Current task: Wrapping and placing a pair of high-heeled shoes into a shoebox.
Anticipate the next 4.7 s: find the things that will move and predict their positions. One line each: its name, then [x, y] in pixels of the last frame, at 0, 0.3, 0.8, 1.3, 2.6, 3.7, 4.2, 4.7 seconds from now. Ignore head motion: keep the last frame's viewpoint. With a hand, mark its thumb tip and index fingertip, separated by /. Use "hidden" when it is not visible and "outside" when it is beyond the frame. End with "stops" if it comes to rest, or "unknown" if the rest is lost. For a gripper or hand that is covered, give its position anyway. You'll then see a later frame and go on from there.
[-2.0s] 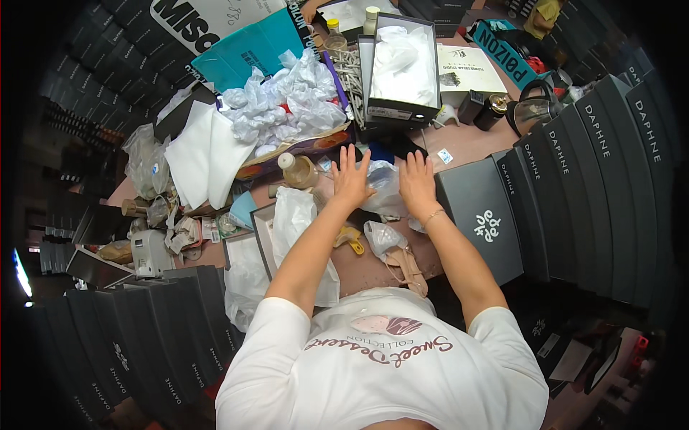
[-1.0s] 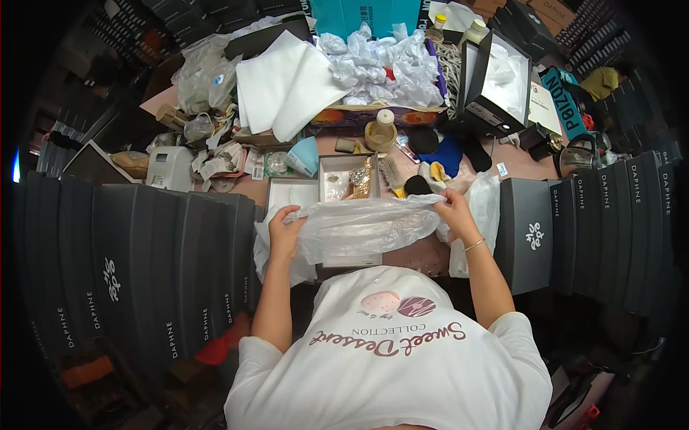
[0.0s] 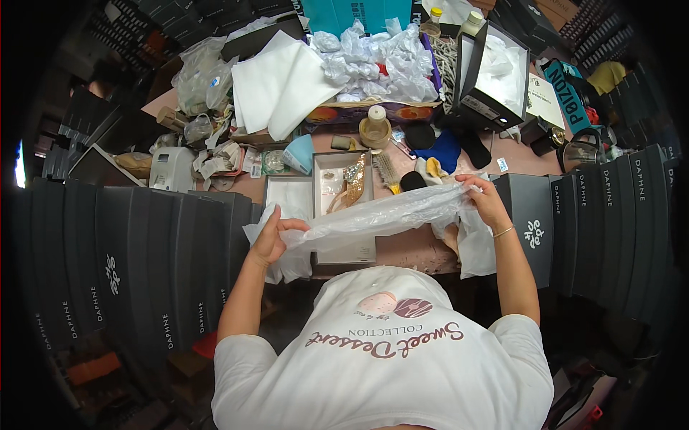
thin translucent plastic wrap: [377, 216] [363, 216] [356, 236] [335, 235] [310, 192] [319, 228] [353, 261] [345, 252]
beige rhinestone high-heeled shoe: [352, 187] [352, 187] [352, 187] [352, 187] [350, 290] [347, 267] [372, 252] [324, 290]
left hand: [290, 219]/[306, 228] [298, 229]/[307, 211] [277, 236]/[294, 208] [280, 227]/[296, 200] [330, 237]/[360, 243] [346, 257]/[348, 230] [355, 260]/[358, 231] [343, 236]/[346, 213]
right hand: [465, 196]/[462, 193] [471, 195]/[466, 186] [450, 232]/[448, 226] [383, 230]/[379, 220] [356, 238]/[333, 227] [395, 229]/[388, 212] [361, 224]/[337, 195] [365, 241]/[342, 234]

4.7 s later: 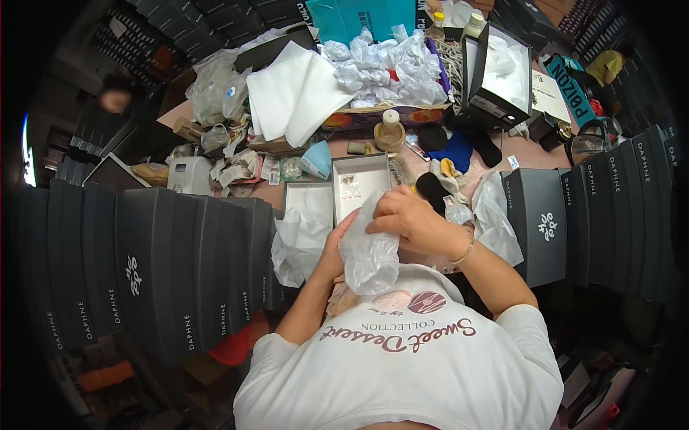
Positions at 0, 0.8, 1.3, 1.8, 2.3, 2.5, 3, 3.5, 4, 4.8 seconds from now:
thin translucent plastic wrap: [369, 249] [369, 208] [391, 207] [383, 195] [376, 196] [370, 196] [361, 197] [386, 190] [549, 261] [468, 243]
beige rhinestone high-heeled shoe: [350, 286] [359, 246] [355, 247] [388, 243] [387, 244] [382, 239] [384, 237] [402, 221] [538, 296] [472, 277]
white shoe dust bag: [494, 219] [494, 219] [494, 219] [494, 219] [494, 219] [494, 219] [494, 219] [494, 219] [497, 222] [475, 209]
left hand: [366, 235]/[368, 213] [365, 238]/[360, 207] [352, 234]/[345, 207] [371, 211]/[370, 199] [374, 215]/[359, 185] [369, 216]/[354, 187] [368, 216]/[351, 191] [387, 208]/[372, 184] [489, 265]/[502, 242] [456, 212]/[451, 225]
right hand: [389, 237]/[367, 230] [395, 241]/[386, 219] [422, 207]/[424, 203] [374, 226]/[374, 218] [389, 245]/[385, 226] [388, 212]/[390, 193] [378, 203]/[380, 190] [416, 260]/[419, 224] [535, 337]/[536, 307] [484, 312]/[481, 287]

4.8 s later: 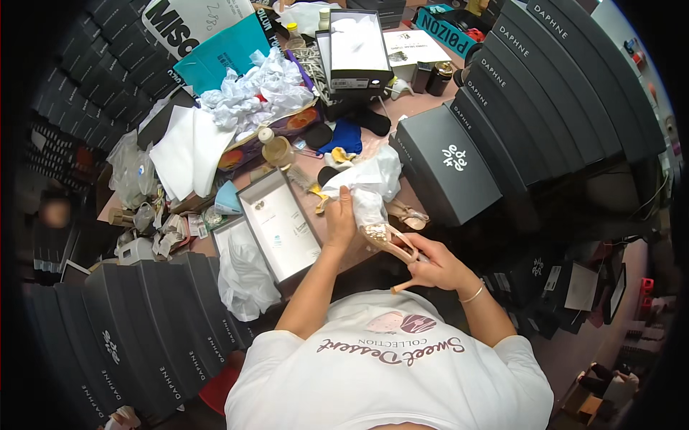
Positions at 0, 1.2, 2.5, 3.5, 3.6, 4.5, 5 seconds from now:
thin translucent plastic wrap: [369, 210] hidden [254, 208] hidden hidden hidden hidden
beige rhinestone high-heeled shoe: [388, 238] [304, 243] [270, 240] [334, 193] [352, 201] [346, 204] [298, 192]
white shoe dust bag: [366, 177] [277, 224] [274, 200] [277, 178] [294, 185] [379, 217] [302, 193]
left hand: [347, 188]/[355, 203] [262, 257]/[273, 251] [253, 220]/[267, 210] [276, 209]/[272, 193] [288, 216]/[285, 198] [341, 281]/[354, 272] [284, 219]/[283, 206]
right hand: [415, 264]/[400, 242] [322, 237]/[317, 217] [286, 261]/[267, 233] [345, 176]/[320, 185] [359, 185]/[333, 195] [313, 203]/[306, 197] [304, 233]/[297, 223]

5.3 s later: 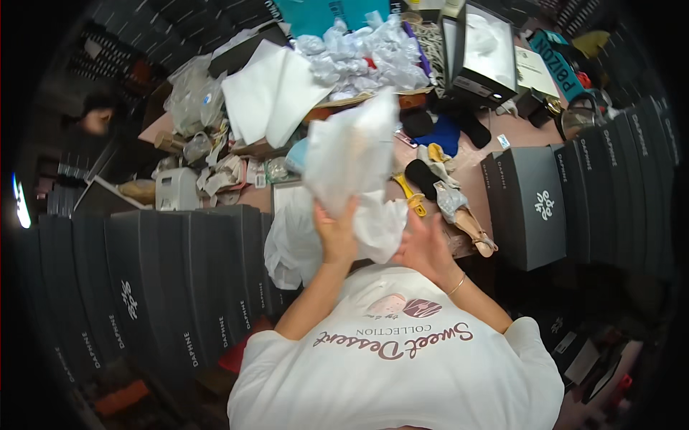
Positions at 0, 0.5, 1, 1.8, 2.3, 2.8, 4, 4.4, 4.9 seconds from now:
beige rhinestone high-heeled shoe: [347, 167] [394, 187] [392, 191] [484, 140] [478, 121] [349, 183] hidden hidden hidden
beige rhinestone high-heeled shoe: [464, 218] [464, 218] [464, 218] [464, 218] [464, 218] [464, 218] [464, 218] [458, 214] [418, 205]
white shoe dust bag: [355, 172] [394, 187] [391, 194] [482, 143] [477, 121] [348, 183] hidden hidden hidden
white shoe dust bag: hidden hidden hidden [261, 249] [261, 249] [261, 249] [261, 249] [261, 249] [284, 224]
white ribbed foam sheet: [291, 245] [293, 243] [311, 234] [366, 221] [354, 192] [335, 193] [372, 193] [363, 200] [342, 190]
left hand: [363, 203]/[342, 181] [299, 237]/[279, 223] [318, 242]/[303, 226] [318, 258]/[329, 237] [306, 229]/[313, 218] [296, 226]/[301, 216] [362, 218]/[357, 196] [353, 217]/[354, 196] [290, 263]/[292, 250]
right hand: [430, 220]/[401, 208] [390, 199]/[391, 182] [380, 214]/[381, 197] [475, 169]/[476, 146] [477, 144]/[480, 137] [346, 215]/[349, 200] [380, 233]/[377, 225] [472, 246]/[469, 222] [443, 237]/[419, 219]

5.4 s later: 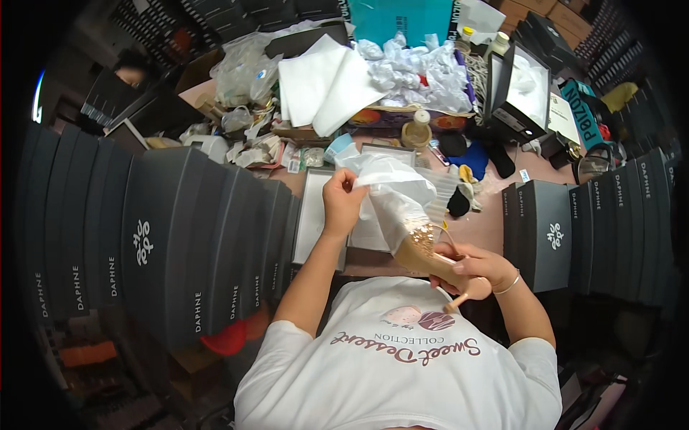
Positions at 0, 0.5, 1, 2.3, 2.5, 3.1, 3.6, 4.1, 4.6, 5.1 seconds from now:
beige rhinestone high-heeled shoe: [425, 253] [438, 232] [468, 223] [382, 177] [392, 179] [389, 209] [394, 195] [396, 205] hidden hidden
white shoe dust bag: [388, 188] [421, 187] [475, 181] [395, 168] [402, 167] [394, 206] [395, 189] [398, 200] hidden hidden
white ribbed foam sheet: [425, 199] [425, 199] [425, 199] [425, 199] [425, 199] [425, 214] [424, 194] [415, 192] [389, 208] hidden
dark gray shoebox lid: [317, 218] [317, 218] [317, 218] [317, 218] [317, 218] [317, 218] [317, 218] [317, 218] [327, 219] [400, 216]
left hand: [366, 185]/[358, 187] [362, 213]/[369, 203] [436, 227]/[446, 215] [349, 191]/[341, 157] [373, 177]/[376, 170] [380, 203]/[375, 189] [403, 225]/[387, 203] [403, 228]/[397, 212] [348, 259]/[344, 248] [351, 256]/[359, 256]
right hand: [456, 266]/[425, 255] [446, 237]/[422, 231] [464, 230]/[444, 222] [413, 244]/[409, 211] [392, 241]/[402, 205] [430, 191]/[432, 186] [445, 216]/[440, 209] [418, 258]/[409, 250] [377, 252]/[378, 224] [420, 234]/[402, 229]

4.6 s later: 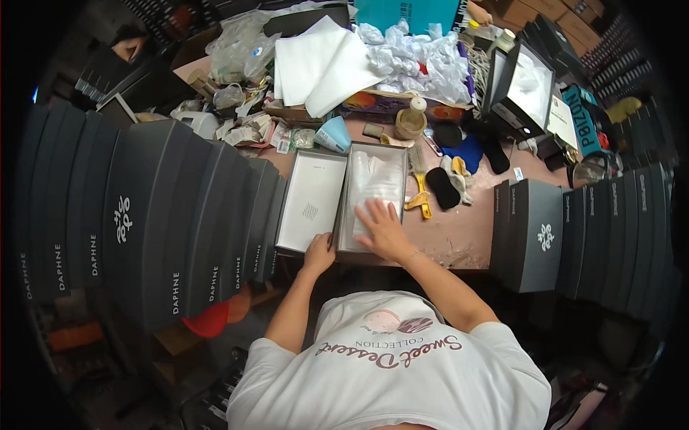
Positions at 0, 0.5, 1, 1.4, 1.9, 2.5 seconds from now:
dark gray shoebox lid: [312, 202] [389, 205] [375, 207] [372, 219] [550, 222] [566, 246]
gray shoebox with white interior: [372, 201] [364, 205] [358, 208] [361, 230] [531, 258] [544, 269]
left hand: [333, 244]/[329, 233] [335, 241]/[343, 242] [331, 218]/[330, 213] [326, 230]/[336, 225] [503, 247]/[504, 228] [573, 244]/[566, 212]
right hand: [362, 239]/[365, 209] [407, 222]/[389, 216] [378, 209]/[388, 211] [378, 234]/[396, 210] [469, 303]/[461, 296] [540, 310]/[538, 304]

